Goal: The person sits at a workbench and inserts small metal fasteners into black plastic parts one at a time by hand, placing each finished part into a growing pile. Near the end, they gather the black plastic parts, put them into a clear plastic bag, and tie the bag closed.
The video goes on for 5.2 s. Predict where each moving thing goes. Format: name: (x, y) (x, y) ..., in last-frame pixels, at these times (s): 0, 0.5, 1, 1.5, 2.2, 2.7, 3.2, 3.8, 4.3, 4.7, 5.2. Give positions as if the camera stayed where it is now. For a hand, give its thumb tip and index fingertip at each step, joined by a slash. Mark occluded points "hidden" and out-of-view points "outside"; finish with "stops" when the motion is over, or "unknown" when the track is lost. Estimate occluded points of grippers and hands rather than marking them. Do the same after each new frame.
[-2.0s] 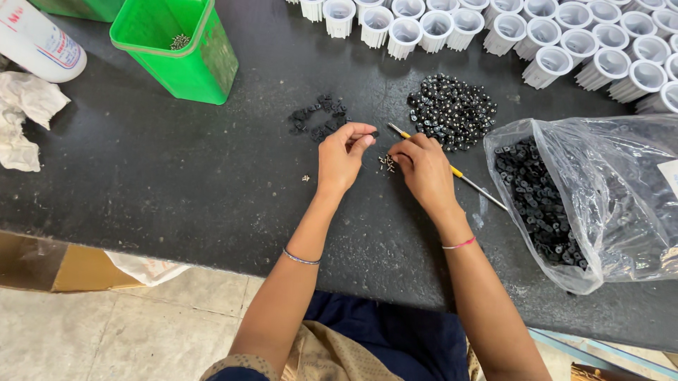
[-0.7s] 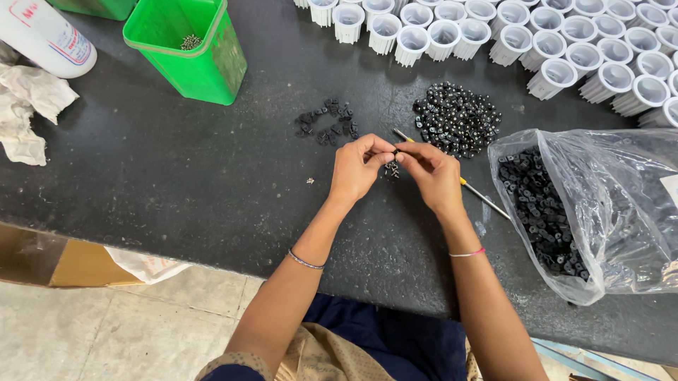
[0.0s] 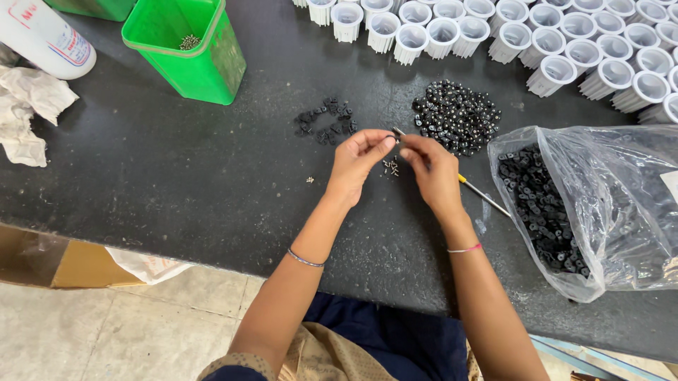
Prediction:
small black plastic part: (396, 139) (384, 135) (376, 137) (393, 140) (403, 150) (406, 156) hidden hidden hidden hidden hidden
small black plastic part: hidden hidden hidden hidden hidden hidden hidden hidden hidden (375, 142) (390, 150)
left hand: (388, 143)/(390, 136) (379, 136)/(384, 128) (376, 139)/(379, 137) (390, 147)/(390, 137) (397, 156)/(396, 152) (402, 159)/(402, 155) (311, 117)/(312, 110) (340, 141)/(330, 139) (351, 128)/(352, 130) (368, 140)/(371, 137) (385, 153)/(385, 145)
right hand: (403, 153)/(404, 140) (400, 156)/(401, 151) (409, 148)/(409, 141) (408, 148)/(410, 142) (407, 154)/(409, 145) (407, 157)/(411, 152) (465, 130)/(488, 108) (427, 144)/(425, 136) (395, 166)/(391, 157) (394, 166)/(394, 160) (398, 152)/(403, 147)

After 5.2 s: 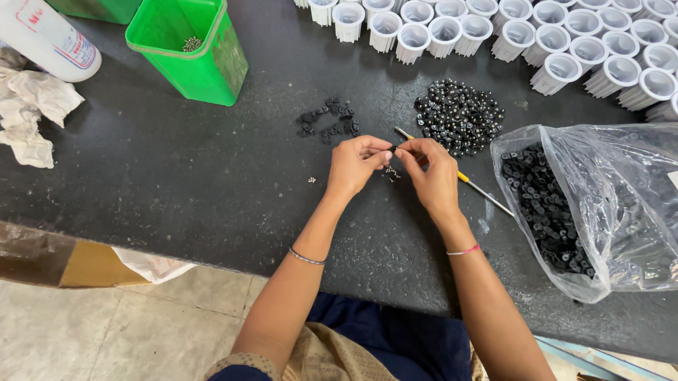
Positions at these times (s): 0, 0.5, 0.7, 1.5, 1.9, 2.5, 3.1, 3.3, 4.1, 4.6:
small black plastic part: (393, 149) (398, 151) (399, 150) (374, 130) (380, 133) (385, 137) (400, 148) (401, 150) hidden hidden
left hand: (388, 153)/(388, 145) (394, 156)/(393, 150) (395, 156)/(395, 150) (374, 132)/(372, 129) (380, 140)/(382, 126) (382, 144)/(382, 133) (396, 155)/(394, 149) (398, 158)/(395, 151) (347, 128)/(345, 119) (316, 132)/(315, 123)
right hand: (400, 152)/(406, 147) (403, 152)/(404, 142) (404, 153)/(405, 144) (391, 165)/(384, 157) (391, 164)/(391, 157) (393, 158)/(394, 154) (406, 151)/(408, 146) (406, 152)/(408, 146) (461, 132)/(478, 112) (443, 135)/(442, 128)

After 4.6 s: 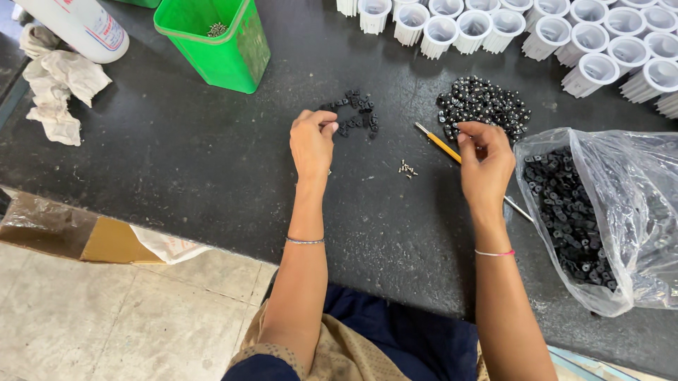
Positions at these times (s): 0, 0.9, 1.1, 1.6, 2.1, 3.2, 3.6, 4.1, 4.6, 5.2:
small black plastic part: hidden hidden hidden hidden (388, 134) (415, 145) (421, 148) (423, 140) (396, 128) (412, 139)
left hand: (333, 124)/(332, 115) (370, 144)/(366, 139) (370, 141)/(365, 137) (383, 137)/(383, 127) (385, 138)/(385, 128) (409, 149)/(408, 142) (415, 152)/(415, 147) (415, 145)/(416, 137) (389, 130)/(386, 128) (409, 146)/(412, 136)
right hand: (462, 135)/(462, 127) (432, 154)/(430, 145) (414, 163)/(411, 152) (405, 166)/(403, 157) (415, 156)/(416, 152) (421, 147)/(427, 143) (425, 149)/(428, 139) (425, 146)/(426, 139) (413, 172)/(415, 167) (431, 146)/(431, 142)

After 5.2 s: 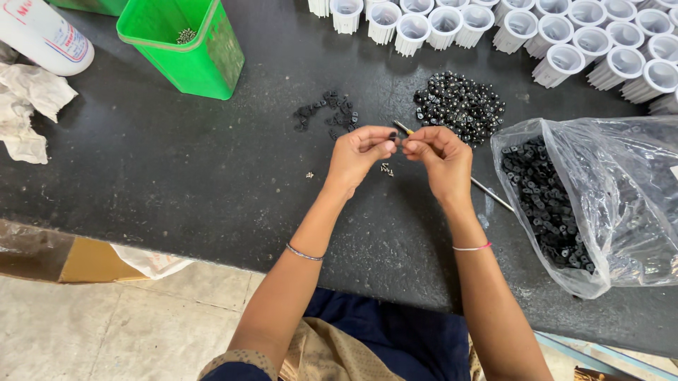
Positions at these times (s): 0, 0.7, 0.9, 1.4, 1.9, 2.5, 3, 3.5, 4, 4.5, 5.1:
small black plastic part: (394, 137) (405, 146) (404, 148) hidden hidden hidden hidden hidden hidden hidden hidden
small black plastic part: hidden hidden hidden hidden hidden hidden (384, 143) (394, 148) (396, 145) (392, 131) (383, 128)
left hand: (391, 144)/(394, 133) (400, 153)/(398, 147) (399, 154)/(399, 150) (376, 138)/(378, 123) (327, 129)/(329, 119) (338, 134)/(335, 129) (379, 146)/(379, 136) (389, 149)/(388, 142) (390, 148)/(390, 142) (384, 133)/(386, 128) (378, 130)/(386, 126)
right hand: (412, 142)/(413, 138) (407, 148)/(412, 143) (408, 153)/(413, 140) (431, 133)/(434, 124) (451, 133)/(455, 116) (392, 169)/(391, 158) (395, 153)/(397, 147) (400, 149)/(404, 145) (401, 149)/(402, 143) (399, 161)/(399, 148) (400, 154)/(404, 149)

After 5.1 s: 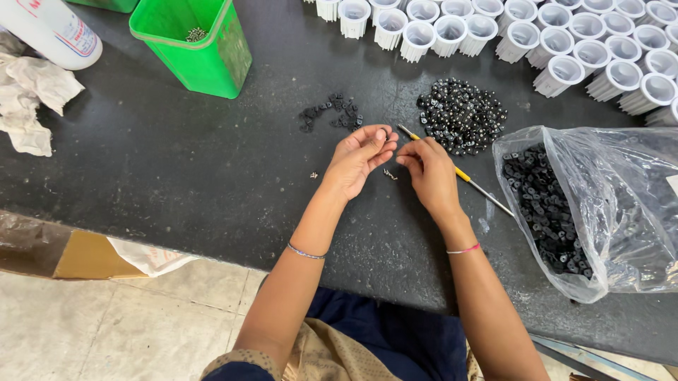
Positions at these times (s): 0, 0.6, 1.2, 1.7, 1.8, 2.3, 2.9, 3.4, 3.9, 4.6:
small black plastic part: (386, 131) (379, 134) (389, 136) (404, 145) (405, 146) (405, 149) (409, 154) (403, 149) hidden hidden
left hand: (381, 134)/(388, 130) (381, 135)/(385, 137) (385, 137)/(391, 133) (398, 149)/(397, 144) (398, 149)/(398, 145) (400, 152)/(398, 148) (402, 154)/(401, 151) (395, 149)/(396, 146) (381, 137)/(379, 126) (354, 137)/(353, 131)
right hand: (402, 158)/(406, 153) (402, 155)/(406, 151) (410, 147)/(413, 143) (410, 147)/(415, 144) (410, 146)/(415, 145) (409, 150)/(408, 143) (411, 151)/(413, 151) (410, 148)/(413, 150) (431, 135)/(433, 135) (421, 145)/(418, 138)

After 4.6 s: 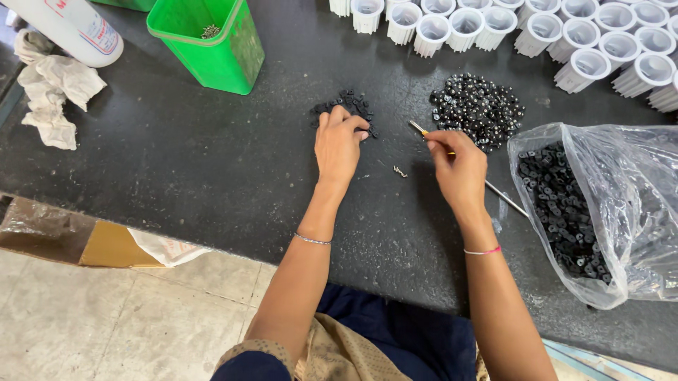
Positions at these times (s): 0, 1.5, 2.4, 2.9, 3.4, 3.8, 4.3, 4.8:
small black plastic part: hidden (401, 140) (419, 147) (421, 152) (403, 127) (396, 123) (402, 131) (417, 143)
left hand: (366, 134)/(365, 127) (399, 145)/(399, 136) (412, 151)/(412, 146) (413, 155)/(415, 148) (399, 133)/(398, 127) (394, 128)/(398, 120) (397, 137)/(400, 130) (412, 147)/(411, 144)
right hand: (433, 142)/(430, 135) (421, 146)/(423, 139) (423, 149)/(428, 145) (425, 154)/(425, 147) (412, 167)/(410, 157) (407, 174)/(405, 165) (405, 170)/(404, 166) (426, 144)/(428, 139)

